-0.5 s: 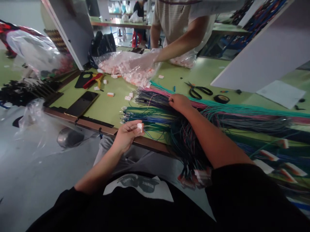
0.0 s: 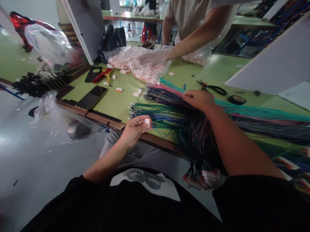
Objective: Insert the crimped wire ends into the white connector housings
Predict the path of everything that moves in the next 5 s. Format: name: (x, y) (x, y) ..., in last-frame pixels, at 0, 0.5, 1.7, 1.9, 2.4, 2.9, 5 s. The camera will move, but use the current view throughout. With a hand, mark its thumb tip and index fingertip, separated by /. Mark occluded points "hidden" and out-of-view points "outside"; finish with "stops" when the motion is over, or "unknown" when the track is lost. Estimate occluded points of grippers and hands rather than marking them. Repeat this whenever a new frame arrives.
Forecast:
dark gray crimped wire: (180, 96) (193, 102) (155, 121) (155, 121) (155, 121) (155, 122) (158, 127)
right hand: (186, 98)/(186, 99) (198, 99)/(200, 103) (160, 121)/(160, 123) (161, 121)/(160, 123) (161, 121)/(161, 124) (161, 122)/(161, 125) (199, 91)/(196, 92)

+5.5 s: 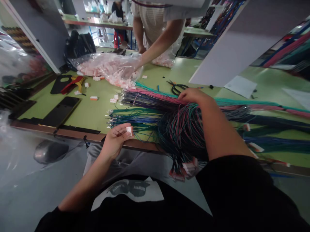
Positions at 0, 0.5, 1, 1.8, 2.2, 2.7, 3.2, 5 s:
pink crimped wire: hidden (174, 101) (183, 98) (135, 120) (135, 125) (135, 126) (135, 129) (143, 129)

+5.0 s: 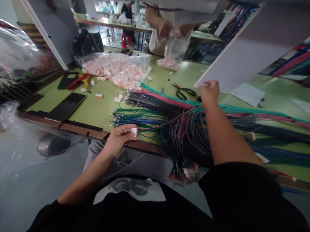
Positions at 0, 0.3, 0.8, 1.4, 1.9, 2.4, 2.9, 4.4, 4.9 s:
white connector housing: (134, 132) (134, 131) (133, 129) (133, 130) (133, 130) (134, 129) (135, 130) (176, 147) (148, 153)
teal crimped wire: (201, 86) (160, 101) (141, 122) (143, 125) (141, 127) (140, 127) (139, 128) hidden hidden
left hand: (139, 133)/(136, 127) (138, 133)/(136, 127) (135, 131)/(133, 125) (136, 132)/(133, 126) (136, 132)/(133, 126) (137, 132)/(135, 126) (138, 133)/(136, 127) (170, 150)/(173, 149) (154, 121)/(155, 119)
right hand: (196, 84)/(194, 82) (162, 103)/(157, 103) (144, 122)/(140, 123) (146, 124)/(150, 131) (145, 126)/(148, 132) (143, 126)/(147, 132) (140, 127)/(142, 132) (151, 114)/(148, 113) (157, 161)/(152, 148)

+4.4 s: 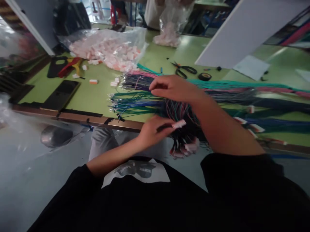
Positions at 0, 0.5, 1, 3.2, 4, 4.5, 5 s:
white connector housing: (179, 124) (152, 132) (204, 82) (188, 72) (195, 70) (194, 73) (208, 66)
black tape roll: (205, 76) (205, 76) hidden (199, 88) (189, 84) (179, 71) (197, 88)
left hand: (173, 127)/(176, 126) (155, 101)/(156, 99) (199, 103)/(197, 99) (177, 87)/(179, 85) (184, 82)/(181, 85) (193, 83)/(180, 86) (189, 83)/(183, 82)
right hand: (151, 93)/(148, 93) (161, 138)/(155, 128) (191, 86)/(192, 83) (192, 89)/(186, 93) (185, 89)/(179, 85) (184, 83)/(180, 82) (193, 70)/(187, 80)

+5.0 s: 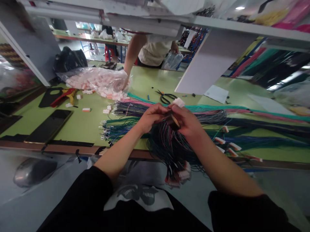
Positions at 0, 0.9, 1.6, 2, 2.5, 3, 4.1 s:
white connector housing: (179, 102) (166, 104) (183, 119) hidden hidden hidden hidden
white connector housing: (86, 110) (86, 110) (86, 110) (86, 110) (86, 110) hidden (111, 131)
black tape roll: (173, 121) hidden (206, 83) (181, 94) (173, 102) stops
green crimped wire: hidden hidden hidden hidden hidden (126, 127) (120, 135)
left hand: (168, 114)/(163, 113) (162, 111)/(160, 113) (172, 127)/(173, 126) (178, 152)/(175, 154) (173, 171)/(178, 173) (88, 109)/(91, 108) (113, 131)/(113, 126)
right hand: (168, 105)/(166, 110) (162, 113)/(161, 116) (203, 81)/(196, 80) (178, 95)/(181, 91) (131, 130)/(130, 131) (127, 130)/(128, 131) (124, 132)/(124, 137)

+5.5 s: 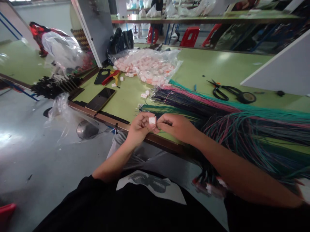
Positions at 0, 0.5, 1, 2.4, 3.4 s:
white connector housing: (152, 121) (142, 125) (142, 126) (143, 122) (144, 124)
green crimped wire: (157, 123) (152, 127) (152, 129) (150, 129) (154, 129)
blue crimped wire: hidden (171, 117) (174, 115) (150, 124) (152, 124)
left hand: (159, 123)/(153, 117) (146, 129)/(146, 124) (145, 130)/(145, 124) (146, 125)/(145, 119) (148, 127)/(146, 122)
right hand: (159, 125)/(161, 129) (171, 116)/(172, 119) (173, 116)/(172, 119) (155, 124)/(156, 129) (160, 116)/(158, 119)

